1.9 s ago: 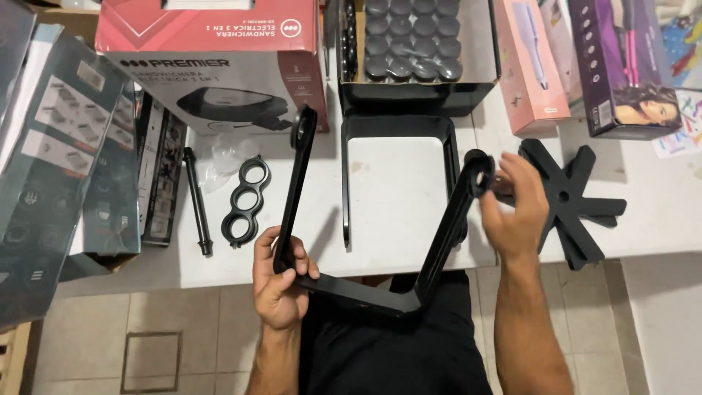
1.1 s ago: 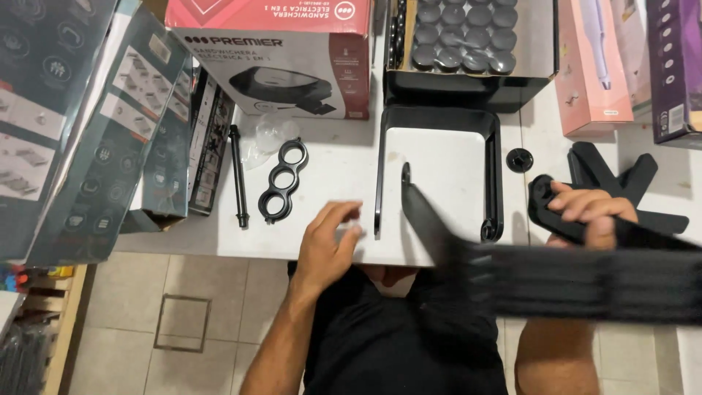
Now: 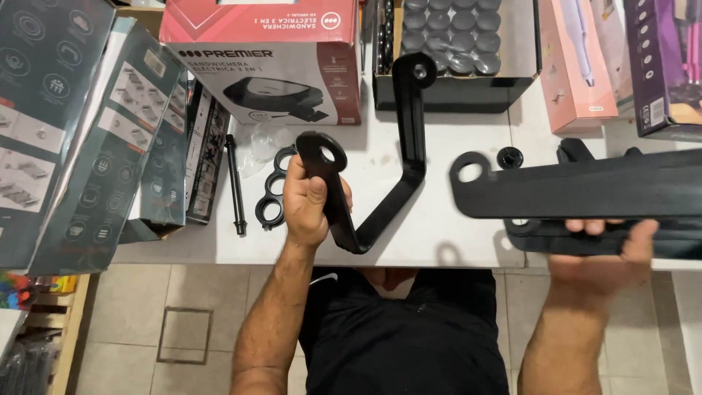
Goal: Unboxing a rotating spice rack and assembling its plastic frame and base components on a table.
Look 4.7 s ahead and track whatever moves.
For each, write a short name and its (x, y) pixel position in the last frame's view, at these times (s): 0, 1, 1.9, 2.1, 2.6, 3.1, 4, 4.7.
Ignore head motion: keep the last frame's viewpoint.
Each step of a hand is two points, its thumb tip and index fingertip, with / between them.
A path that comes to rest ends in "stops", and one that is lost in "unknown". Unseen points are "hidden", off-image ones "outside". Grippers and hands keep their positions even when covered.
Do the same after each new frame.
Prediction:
black U-shaped plastic bracket: (614, 192) (489, 153) (428, 213) (426, 213) (413, 216) (412, 218) (395, 228) (390, 224)
black U-shaped plastic bracket: (389, 211) (374, 178) (382, 170) (379, 160) (386, 154) (402, 150) (404, 143) (391, 155)
black plastic axle rod: (236, 184) (236, 184) (236, 184) (236, 184) (236, 184) (236, 184) (224, 191) (534, 189)
left hand: (320, 181)/(324, 167) (410, 251)/(384, 238) (379, 233)/(359, 207) (369, 219)/(359, 189) (322, 176)/(340, 162) (349, 157)/(360, 138) (349, 157)/(367, 150) (326, 147)/(346, 148)
right hand: (650, 220)/(611, 228) (474, 210)/(426, 217) (441, 139)/(457, 117) (459, 134)/(459, 131) (463, 180)/(476, 158) (503, 217)/(521, 197) (234, 236)/(236, 237) (547, 211)/(550, 187)

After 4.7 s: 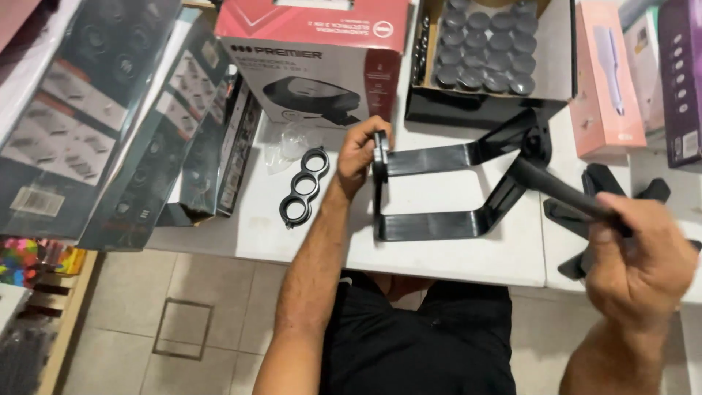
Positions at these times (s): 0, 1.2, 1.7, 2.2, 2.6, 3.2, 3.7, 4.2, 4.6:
black U-shaped plastic bracket: (428, 226) (446, 230) (440, 229) (427, 233) (437, 240) (439, 232) (435, 236) (433, 235) (436, 241)
black U-shaped plastic bracket: (430, 159) (489, 163) (480, 161) (439, 169) (448, 171) (457, 172) (475, 169) (481, 168) (503, 161)
black plastic axle rod: (581, 201) (637, 253) outside (555, 255) (389, 200) (544, 99) (468, 193) (462, 191) (454, 209)
black six-armed plastic wheel: (609, 197) (609, 197) (665, 233) (524, 191) (421, 172) (402, 145) (385, 152) (385, 165) (395, 168)
left hand: (374, 144)/(388, 148) (364, 150)/(378, 152) (374, 149)/(383, 150) (381, 147)/(410, 121) (393, 149)/(415, 142) (382, 137)/(407, 140) (379, 139)/(398, 152) (381, 143)/(411, 130) (376, 156)/(394, 113)
right hand: (593, 224)/(596, 201) (623, 284)/(646, 270) outside (642, 195)/(621, 199) (421, 140)/(467, 172) (560, 157)/(523, 136) (479, 207)/(473, 193) (477, 204)/(470, 195) (457, 220)/(444, 203)

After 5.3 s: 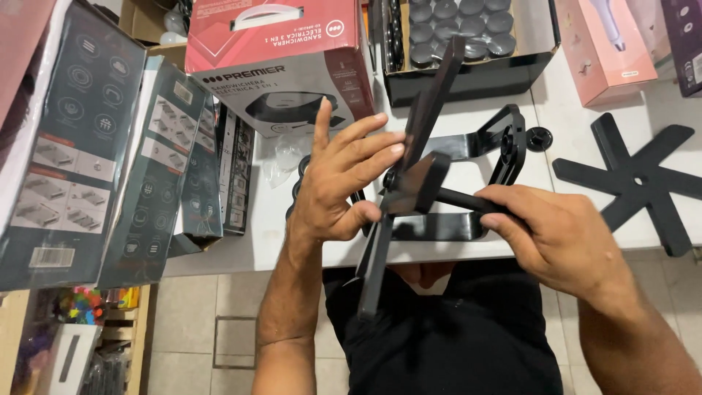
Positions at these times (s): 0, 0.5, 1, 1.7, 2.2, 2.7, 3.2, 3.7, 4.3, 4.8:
black plastic axle rod: (488, 205) (501, 182) (505, 169) (498, 185) (498, 181) (546, 197) (542, 198) (540, 156) (450, 135) (440, 130)
black six-armed plastic wheel: (404, 184) (402, 160) (399, 167) (406, 180) (398, 180) (393, 197) (389, 203) (463, 153) (367, 157) (373, 154)
left hand: (374, 220)/(402, 150) (377, 215)/(401, 126) (376, 219)/(392, 117) (375, 235)/(399, 135) (376, 237)/(387, 138) (378, 266)/(401, 154) (374, 275)/(397, 185) (309, 222)/(281, 161) (317, 196)/(329, 121) (347, 180)/(340, 123)
right hand: (486, 221)/(482, 194) (510, 183)/(501, 161) (496, 172)/(518, 161) (500, 191)/(482, 169) (505, 192)/(488, 164) (462, 214)/(531, 210) (458, 217)/(528, 215) (533, 140)/(587, 167) (404, 153)/(441, 146) (407, 149)/(437, 147)

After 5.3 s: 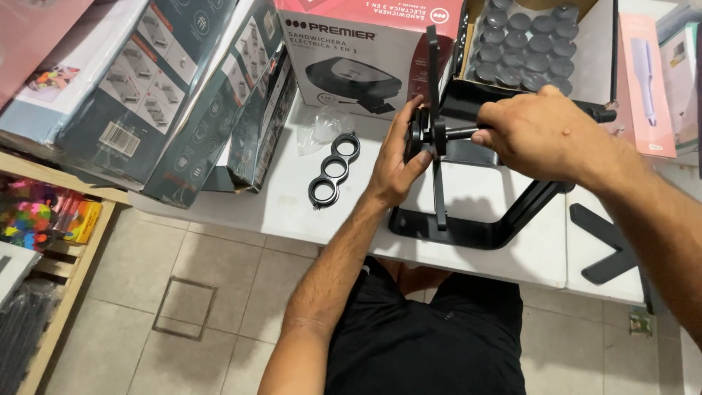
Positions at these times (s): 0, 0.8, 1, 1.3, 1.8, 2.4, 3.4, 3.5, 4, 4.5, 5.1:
black plastic axle rod: (510, 126) (530, 155) (587, 161) (640, 201) (584, 270) (536, 252) (535, 259) (531, 257) (527, 253) (523, 257) (533, 257)
black six-armed plastic wheel: (437, 135) (444, 161) (497, 158) (548, 192) (500, 270) (456, 248) (460, 247) (454, 245) (445, 246) (449, 250) (465, 240)
black six-armed plastic wheel: (627, 250) (627, 250) (627, 250) (627, 250) (627, 250) (649, 240) (645, 278) (638, 277) (637, 266) (619, 266) (631, 276)
left hand: (427, 151)/(418, 97) (430, 149)/(421, 97) (436, 153)/(425, 98) (503, 244)/(501, 165) (503, 300)/(487, 221) (471, 290)/(458, 198) (486, 290)/(473, 226) (479, 289)/(471, 228) (464, 290)/(439, 198) (472, 295)/(448, 204) (488, 286)/(486, 241)
right hand: (475, 136)/(502, 142) (492, 166)/(504, 148) (540, 168)/(552, 150) (599, 207)/(608, 184) (555, 278)/(557, 263) (632, 266)/(660, 222) (652, 329)/(666, 253) (639, 319)/(653, 242) (614, 316)/(621, 238) (603, 309)/(587, 250) (603, 316)/(595, 264)

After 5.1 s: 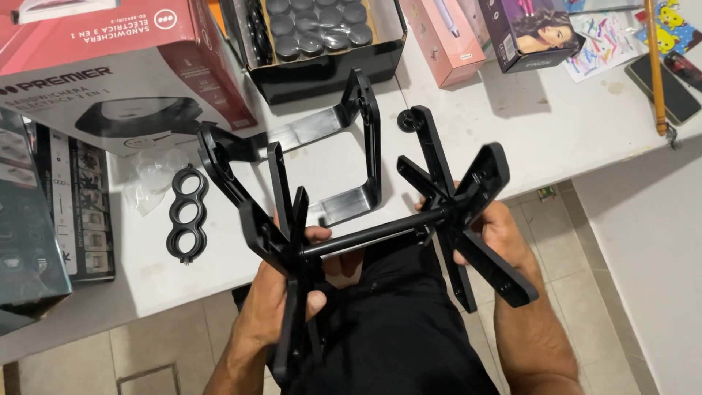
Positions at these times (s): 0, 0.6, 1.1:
black plastic axle rod: (371, 234) (364, 220) (326, 257)
black six-armed plastic wheel: (296, 255) (287, 254) (216, 310)
black six-armed plastic wheel: (450, 214) (443, 189) (454, 205)
left hand: (322, 299)/(329, 236) (325, 292)/(314, 248) (265, 384)/(238, 249)
right hand: (450, 256)/(432, 207) (436, 236)/(436, 191) (485, 232)/(468, 184)

